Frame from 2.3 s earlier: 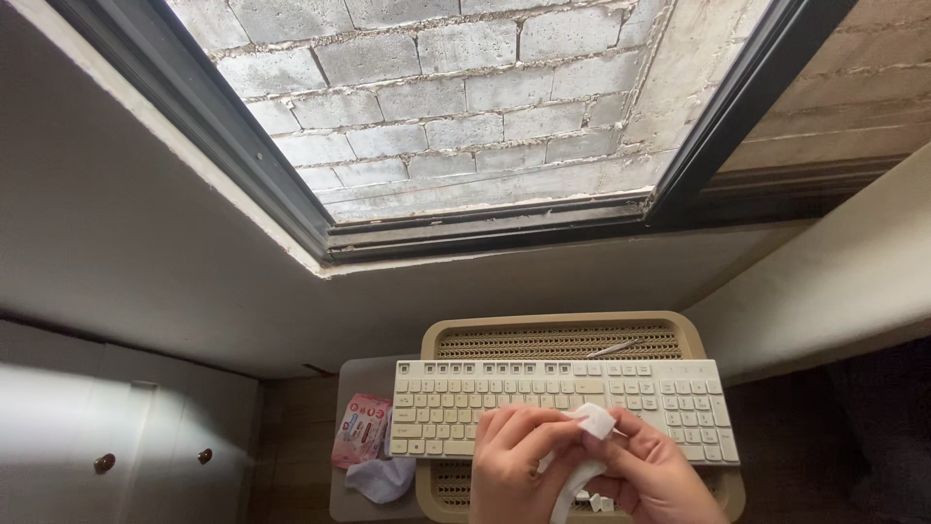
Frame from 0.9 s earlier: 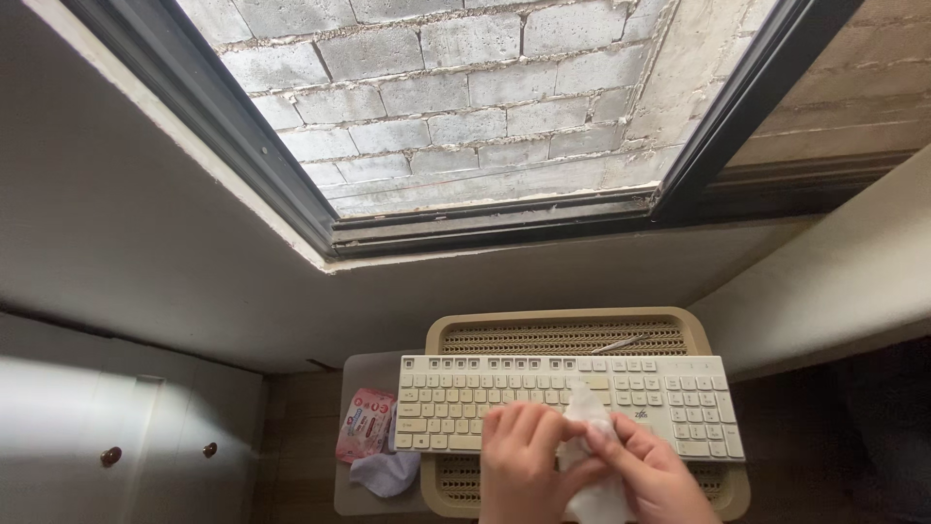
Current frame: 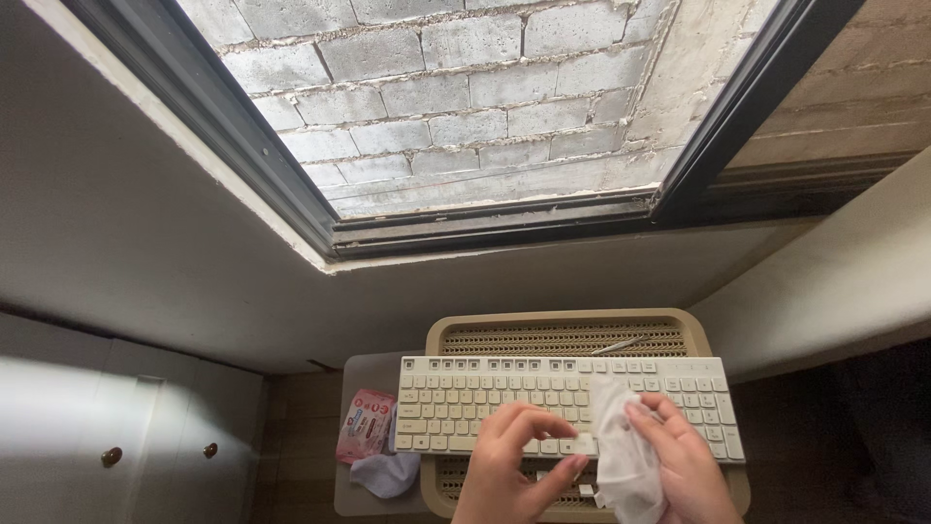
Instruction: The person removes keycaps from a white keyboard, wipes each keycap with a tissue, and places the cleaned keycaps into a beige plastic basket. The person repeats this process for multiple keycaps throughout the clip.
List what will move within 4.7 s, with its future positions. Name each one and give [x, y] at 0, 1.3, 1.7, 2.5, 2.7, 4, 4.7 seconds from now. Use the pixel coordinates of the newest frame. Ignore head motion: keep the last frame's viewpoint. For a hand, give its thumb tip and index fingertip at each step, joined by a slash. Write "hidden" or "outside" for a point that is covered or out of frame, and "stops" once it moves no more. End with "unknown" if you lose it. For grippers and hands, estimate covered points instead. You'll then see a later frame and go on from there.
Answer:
white tissue: [623, 451] [596, 468] [591, 471] [587, 398] [558, 424] [565, 445] [571, 454]
white keycap: [582, 444] hidden hidden [540, 392] hidden hidden hidden
left hand: [584, 462]/[565, 435] [591, 462]/[573, 439] [585, 450]/[571, 431] [543, 403]/[530, 386] [542, 409]/[523, 394] [554, 419]/[546, 400] [559, 424]/[560, 401]
right hand: [636, 410]/[624, 405] [602, 433]/[592, 449] [599, 424]/[586, 447] [601, 374]/[589, 371] [573, 387]/[552, 392] [567, 398]/[562, 422] [564, 403]/[563, 424]

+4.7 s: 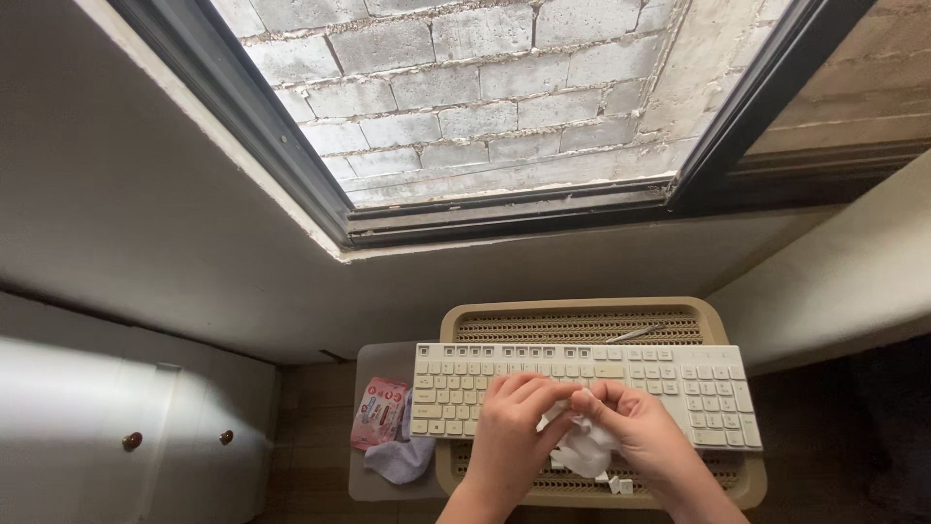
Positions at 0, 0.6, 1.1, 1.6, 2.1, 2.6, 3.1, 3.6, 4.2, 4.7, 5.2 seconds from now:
white tissue: [585, 442] [683, 445] [754, 478] [691, 469] [568, 358] [589, 323] [561, 323] stops
white keycap: hidden [595, 404] [634, 472] [635, 468] stops
thin metal prying tool: [633, 333] [633, 333] [633, 333] [633, 333] [619, 330] [624, 335] [633, 328] [620, 358] [614, 354] stops
left hand: [574, 413]/[574, 390] [608, 423]/[607, 391] [654, 470]/[651, 460] [676, 463]/[663, 416] [558, 363]/[556, 339] [582, 318]/[578, 289] [593, 369]/[594, 350] [591, 364]/[587, 347] stops
right hand: [577, 391]/[576, 413] [705, 396]/[670, 405] [778, 450]/[747, 444] [713, 447]/[681, 440] [630, 328]/[627, 326] [634, 338]/[637, 332] [633, 331]/[631, 330] [620, 358]/[633, 370] [607, 356]/[612, 362] [617, 355]/[623, 369] [609, 355]/[618, 365]

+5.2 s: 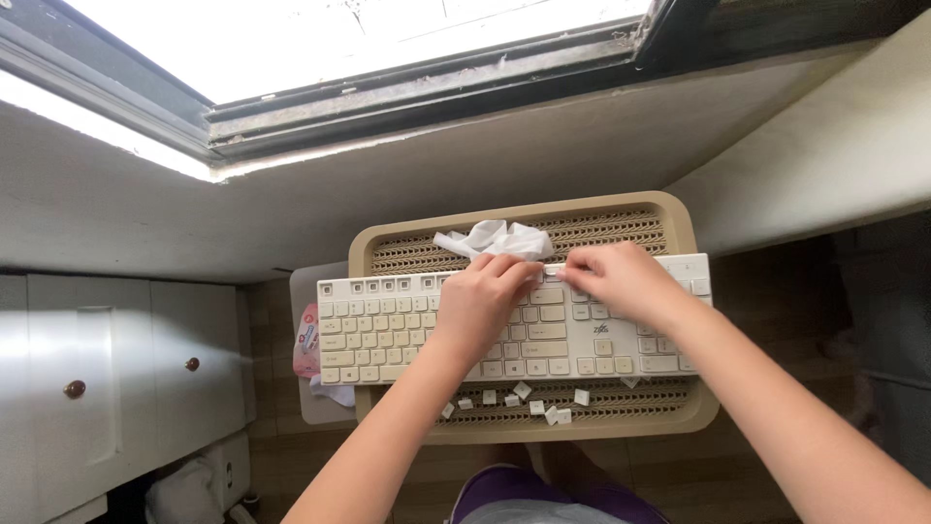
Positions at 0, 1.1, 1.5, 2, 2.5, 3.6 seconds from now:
white tissue: [498, 240] [498, 240] [498, 240] [573, 307] [535, 372] [446, 352]
white keycap: [553, 272] [487, 279] [474, 297] [443, 358] [477, 407] hidden
thin metal prying tool: [559, 272] [601, 246] [594, 252] [579, 264] stops
left hand: [535, 284]/[534, 271] [498, 283]/[496, 267] [495, 309]/[491, 280] [481, 355]/[458, 295] [505, 379]/[492, 329] [450, 357]/[464, 328]
right hand: [561, 274]/[573, 285] [612, 245]/[611, 242] [545, 250]/[547, 224] [597, 259]/[583, 285] [560, 322]/[524, 334] [461, 378]/[454, 350]

